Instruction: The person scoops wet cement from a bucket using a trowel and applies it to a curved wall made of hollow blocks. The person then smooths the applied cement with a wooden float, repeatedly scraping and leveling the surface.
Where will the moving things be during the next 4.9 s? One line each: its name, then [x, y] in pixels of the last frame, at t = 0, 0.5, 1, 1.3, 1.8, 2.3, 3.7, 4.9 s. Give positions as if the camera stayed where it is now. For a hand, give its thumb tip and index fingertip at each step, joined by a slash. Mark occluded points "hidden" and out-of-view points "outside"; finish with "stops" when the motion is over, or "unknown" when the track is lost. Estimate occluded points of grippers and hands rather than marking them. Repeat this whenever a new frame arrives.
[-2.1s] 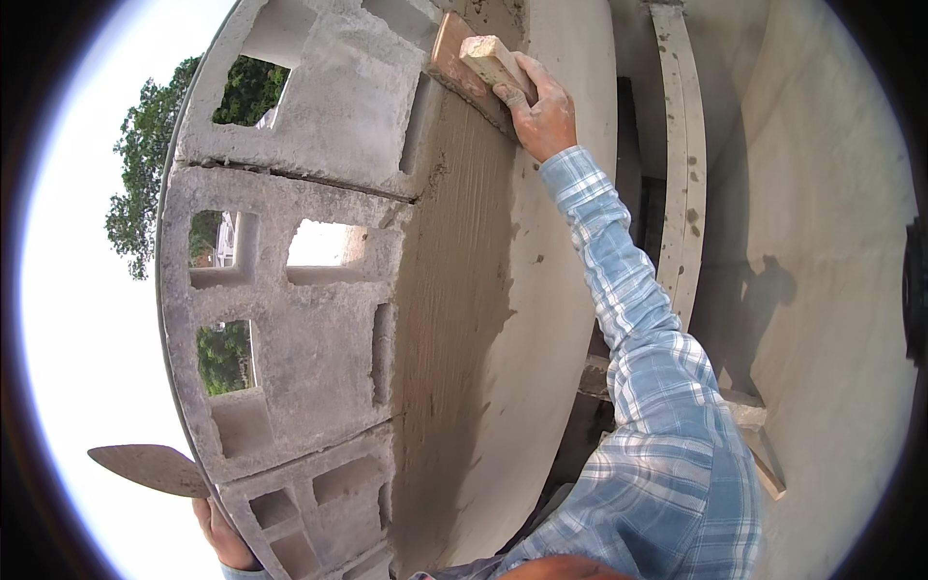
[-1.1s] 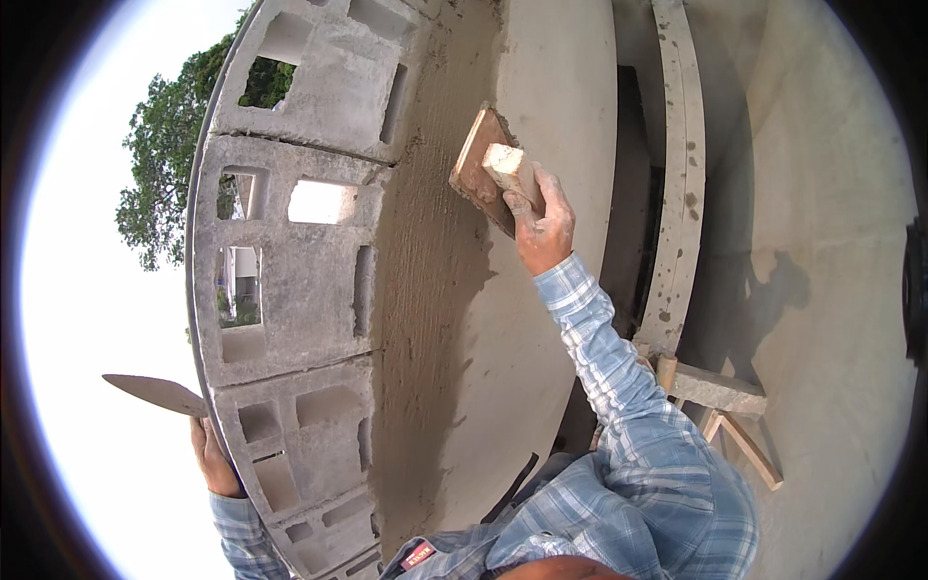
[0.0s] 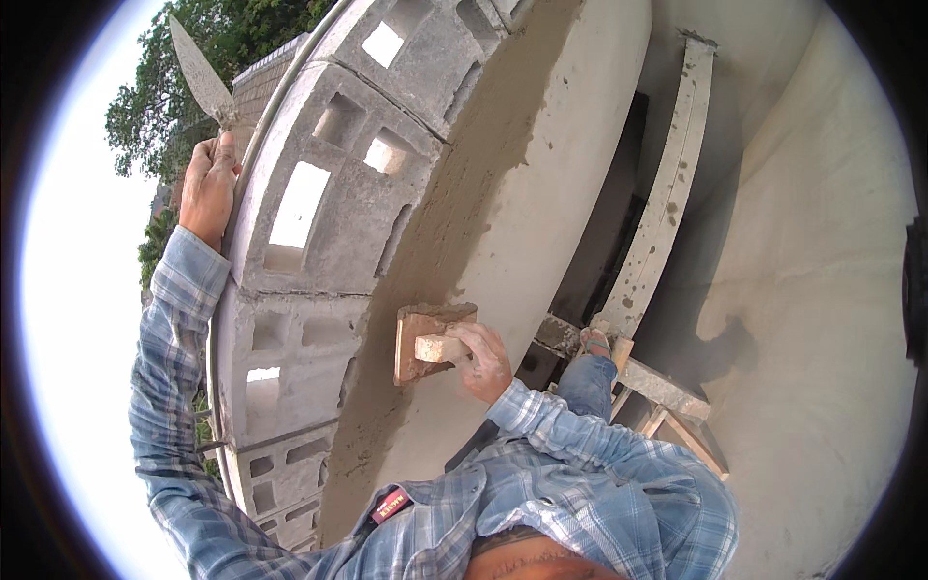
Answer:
wooden float: [432, 342] [788, 322] [580, 291] [538, 338] [465, 411] [430, 449] [460, 499] [340, 539]
pointed metal trowel with wooden handle: [209, 87] [222, 525] outside [533, 555] [595, 512] [578, 563] outside [223, 537]
right hand: [453, 345]/[457, 323] [765, 304]/[758, 275] [587, 264]/[583, 266] [597, 275]/[602, 270] [461, 420]/[462, 403] [428, 456]/[425, 445] [460, 499]/[457, 490] [353, 548]/[342, 529]

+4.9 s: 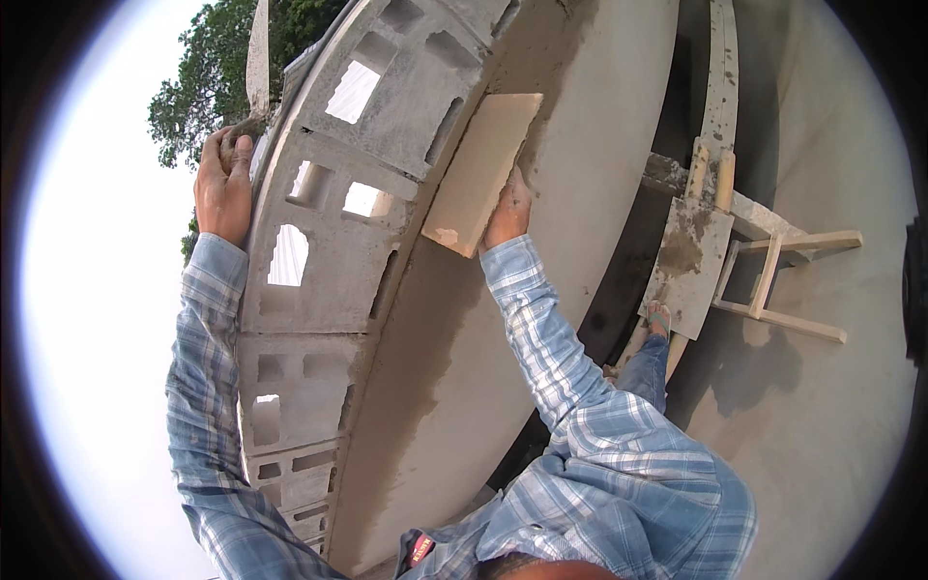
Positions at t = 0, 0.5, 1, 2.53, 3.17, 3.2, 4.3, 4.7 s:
wooden float: [481, 173] [495, 147] [585, 195] [744, 464] [744, 449] [746, 448] [536, 132] [498, 133]
pointed metal trowel with wooden handle: [258, 75] [243, 84] [205, 101] [672, 337] [646, 292] [638, 320] [405, 414] [98, 351]
left hand: [244, 136]/[233, 132] [239, 140]/[230, 133] [229, 121]/[219, 85] [531, 311]/[596, 312] [535, 330]/[532, 288] [520, 350]/[519, 313] [418, 473]/[400, 467] [143, 379]/[156, 381]
right hand: [516, 161]/[492, 153] [536, 145]/[509, 136] [618, 214]/[601, 185] [782, 480]/[801, 418] [773, 455]/[792, 403] [772, 456]/[790, 405] [555, 134]/[547, 120] [519, 127]/[514, 116]

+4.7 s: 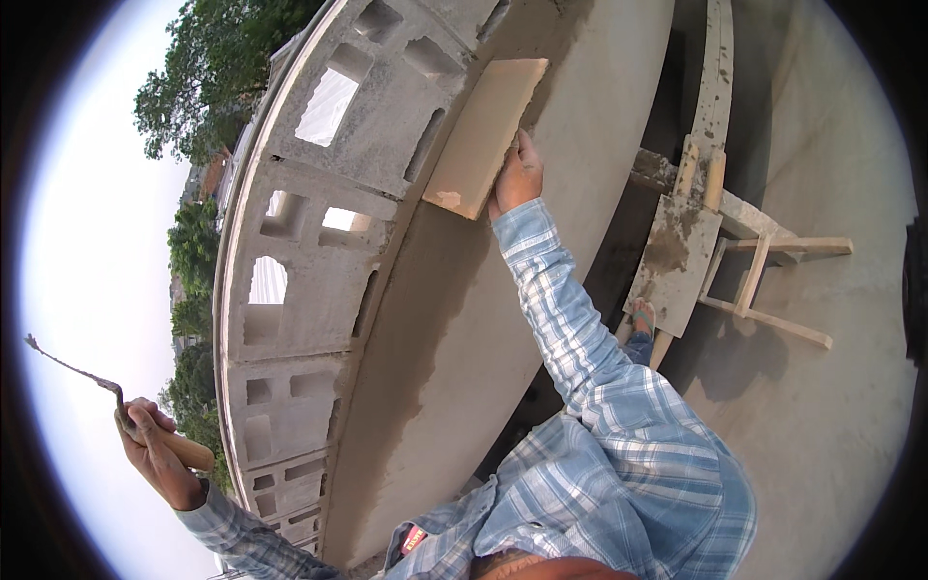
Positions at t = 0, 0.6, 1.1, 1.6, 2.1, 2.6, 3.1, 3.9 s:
wooden float: [486, 136] [497, 104] [520, 63] [522, 54] [567, 142] [518, 35] [423, 301] [522, 68]
pointed metal trowel with wooden handle: [90, 377] [192, 119] [198, 135] [202, 129] [209, 115] [186, 150] [204, 122] outside
left hand: [135, 401]/[148, 401] [211, 175]/[203, 199] [213, 186]/[208, 212] [218, 177]/[215, 204] [224, 166]/[215, 188] [209, 191]/[208, 213] [221, 174]/[216, 196] outside/[309, 5]
right hand: [509, 131]/[504, 118] [527, 91]/[510, 89] [548, 51]/[531, 50] [553, 46]/[534, 44] [554, 150]/[565, 137] [535, 52]/[555, 35] [454, 279]/[463, 249] [541, 62]/[527, 54]

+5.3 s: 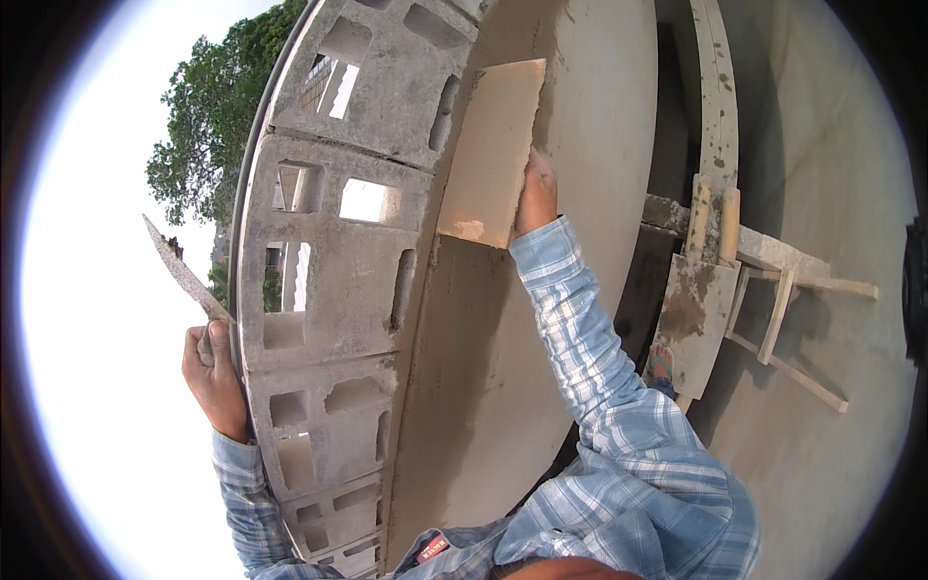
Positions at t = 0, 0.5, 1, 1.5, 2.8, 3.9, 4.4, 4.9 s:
wooden float: [492, 152] [510, 43] [492, 206] [484, 195] [489, 157] [511, 65] [522, 31] [483, 194]
pointed metal trowel with wooden handle: [193, 284] [188, 295] [189, 268] [189, 279] [185, 304] [188, 316] [186, 317] [188, 276]
left hand: [213, 323]/[224, 339] [211, 327]/[222, 346] [210, 316]/[225, 332] [207, 321]/[224, 338] [210, 330]/[221, 352] [211, 336]/[220, 359] [212, 333]/[223, 348] [211, 318]/[223, 339]
right hand: [518, 141]/[494, 129] [540, 37]/[522, 38] [526, 192]/[505, 178] [503, 190]/[484, 177] [520, 134]/[499, 127] [538, 60]/[514, 60] [548, 21]/[533, 24] [502, 186]/[484, 173]

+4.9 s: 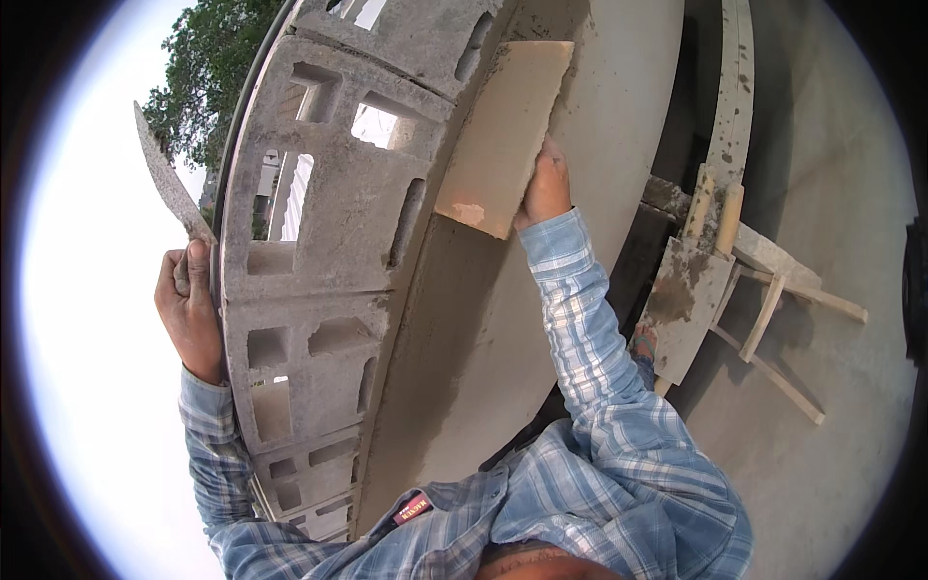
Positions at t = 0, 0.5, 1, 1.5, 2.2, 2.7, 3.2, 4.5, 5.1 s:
wooden float: [503, 136] [471, 364] [416, 352] [564, 6] [585, 97] [510, 128] [536, 179] [468, 239] [502, 111]
pointed metal trowel with wooden handle: [177, 196] [209, 148] [209, 117] [177, 209] [188, 206] [182, 215] [184, 224] [186, 225] [178, 247]
left hand: [196, 242]/[206, 268] [209, 199]/[206, 199] [209, 179]/[198, 174] [196, 246]/[206, 272] [205, 244]/[213, 261] [202, 249]/[212, 268] [200, 254]/[210, 271] [207, 253]/[216, 272] [197, 268]/[206, 287]
right hand: [525, 130]/[506, 115] [498, 358]/[490, 323] [426, 357]/[435, 340] [566, 13]/outside [597, 96]/[575, 88] [538, 106]/[517, 96] [549, 178]/[526, 165] [485, 229]/[470, 214] [534, 95]/[506, 90]

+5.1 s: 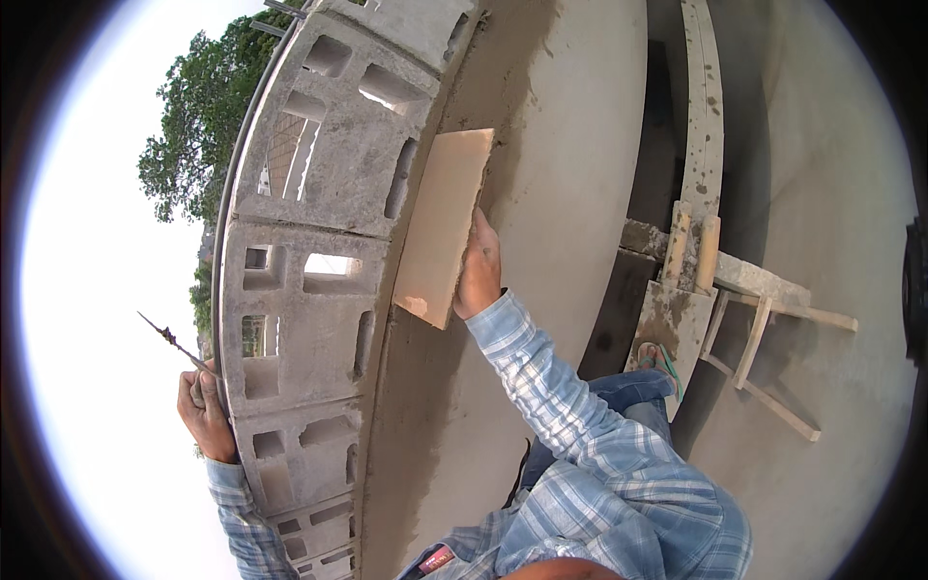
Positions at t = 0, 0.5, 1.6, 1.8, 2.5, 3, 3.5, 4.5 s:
wooden float: [442, 225] [478, 104] [491, 76] [487, 161] [424, 271] [435, 216] [439, 200] [442, 235]
pointed metal trowel with wooden handle: [186, 352] [186, 349] [193, 359] [182, 343] [221, 99] [214, 97] stops
left hand: [204, 371]/[213, 383] [205, 368]/[213, 380] [209, 373]/[217, 380] [208, 372]/[216, 378] [223, 142]/[222, 165] [226, 138]/[223, 165] [221, 137]/[217, 164] [224, 150]/[223, 169]
right hand: [468, 208]/[446, 199] [499, 98]/[480, 91] [513, 68]/[493, 65] [526, 141]/[506, 128] [441, 274]/[444, 244] [456, 222]/[458, 194] [459, 212]/[462, 181] [452, 244]/[455, 217]

